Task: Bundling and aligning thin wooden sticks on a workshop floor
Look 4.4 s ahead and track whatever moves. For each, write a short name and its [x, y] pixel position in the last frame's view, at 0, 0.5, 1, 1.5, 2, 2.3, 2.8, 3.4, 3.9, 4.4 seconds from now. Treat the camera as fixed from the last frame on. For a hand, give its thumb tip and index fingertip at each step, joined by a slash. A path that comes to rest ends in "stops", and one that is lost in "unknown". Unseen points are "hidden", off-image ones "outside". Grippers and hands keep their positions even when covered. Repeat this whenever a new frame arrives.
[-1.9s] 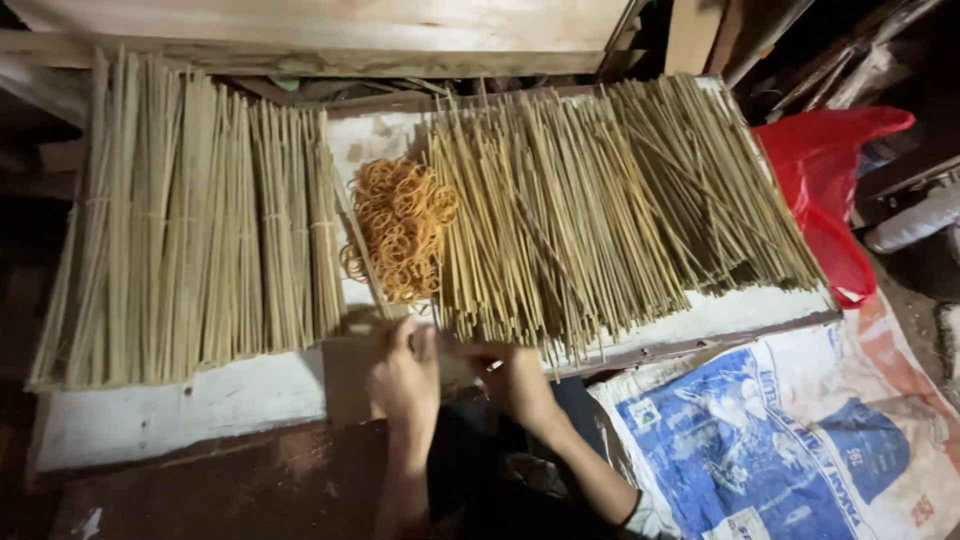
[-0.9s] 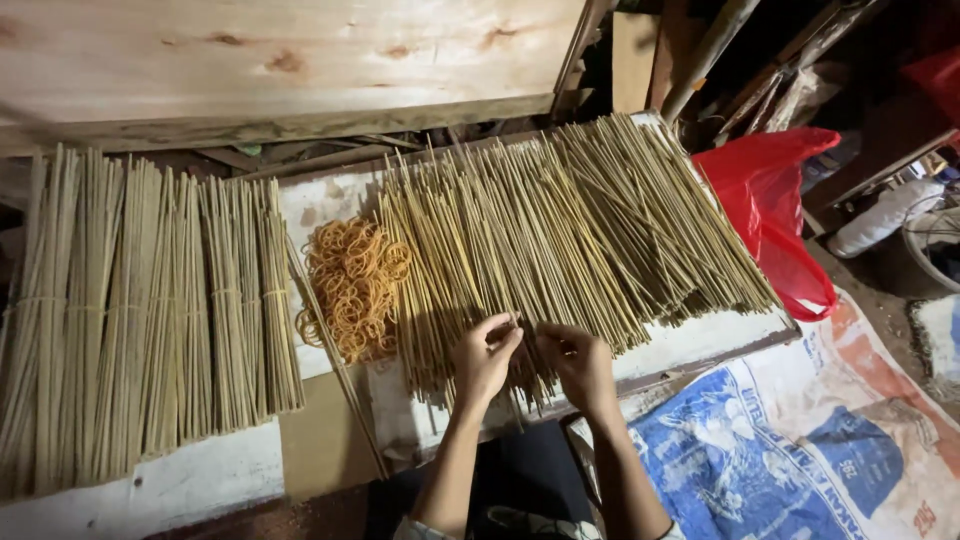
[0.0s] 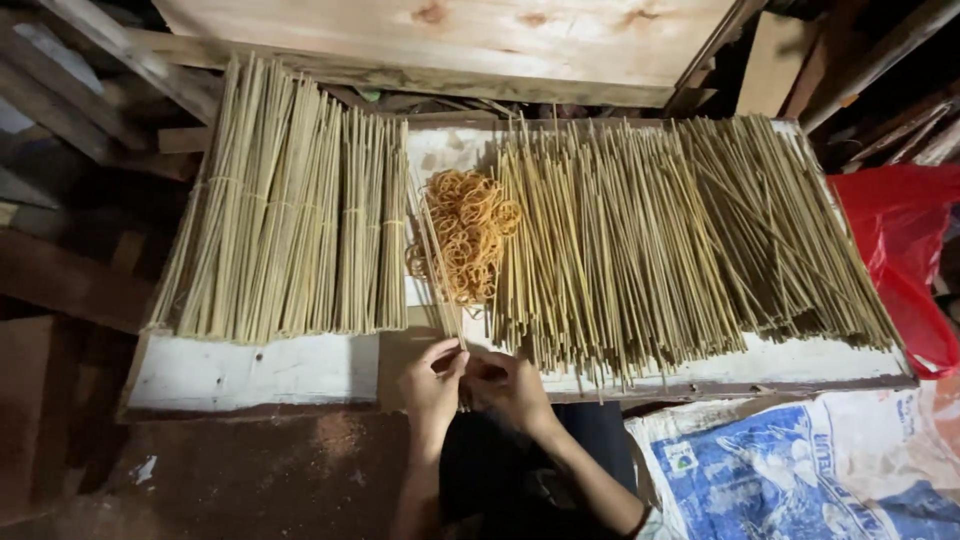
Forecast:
thin wooden stick: hidden hidden hidden hidden hidden hidden hidden [606, 223] [418, 263] [424, 273]
left hand: [466, 354]/[456, 343] [456, 355]/[447, 341] [460, 354]/[456, 342] [461, 354]/[455, 338] [458, 350]/[455, 330] [565, 325]/[568, 318] [638, 327]/[632, 316] [620, 343]/[609, 326] [454, 359]/[443, 347] [601, 334]/[597, 326]
right hand: [457, 386]/[464, 360] [457, 381]/[457, 359] [463, 377]/[461, 359] [472, 383]/[471, 361] [475, 383]/[476, 353] [569, 374]/[567, 354] [651, 326]/[656, 315] [613, 369]/[616, 355] [457, 388]/[459, 369] [624, 337]/[628, 328]

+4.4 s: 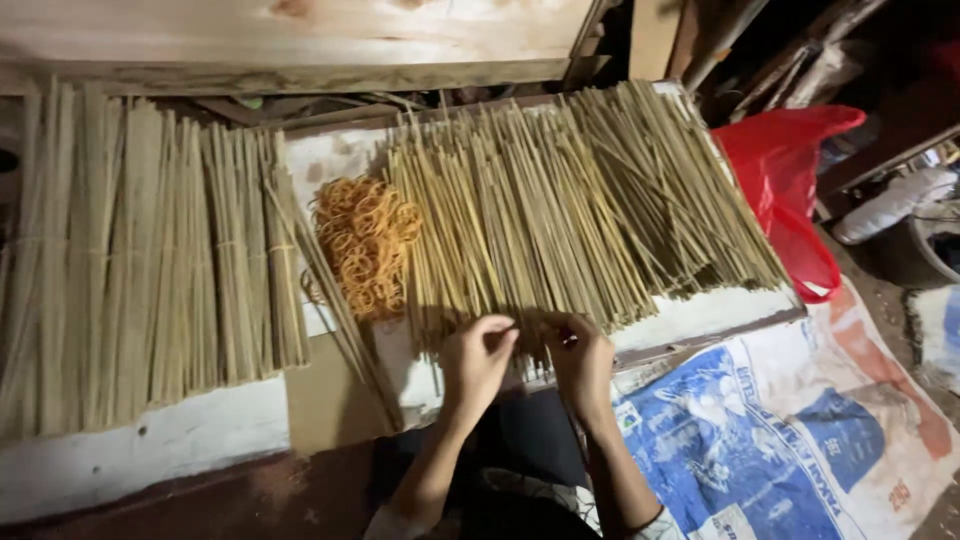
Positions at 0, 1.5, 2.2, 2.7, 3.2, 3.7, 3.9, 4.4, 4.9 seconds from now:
thin wooden stick: hidden hidden hidden [474, 283] [360, 296] stops
left hand: [515, 330]/[511, 323] [586, 293]/[576, 294] [558, 299]/[545, 287] [495, 337]/[480, 326] [369, 385]/[354, 382] [366, 391]/[358, 382] [366, 392]/[356, 384] [368, 392]/[361, 384] [374, 395]/[366, 387]
right hand: [540, 327]/[543, 318] [575, 311]/[574, 298] [585, 306]/[588, 293] [491, 367]/[492, 346] [391, 404]/[393, 375] [399, 399]/[398, 363] stops

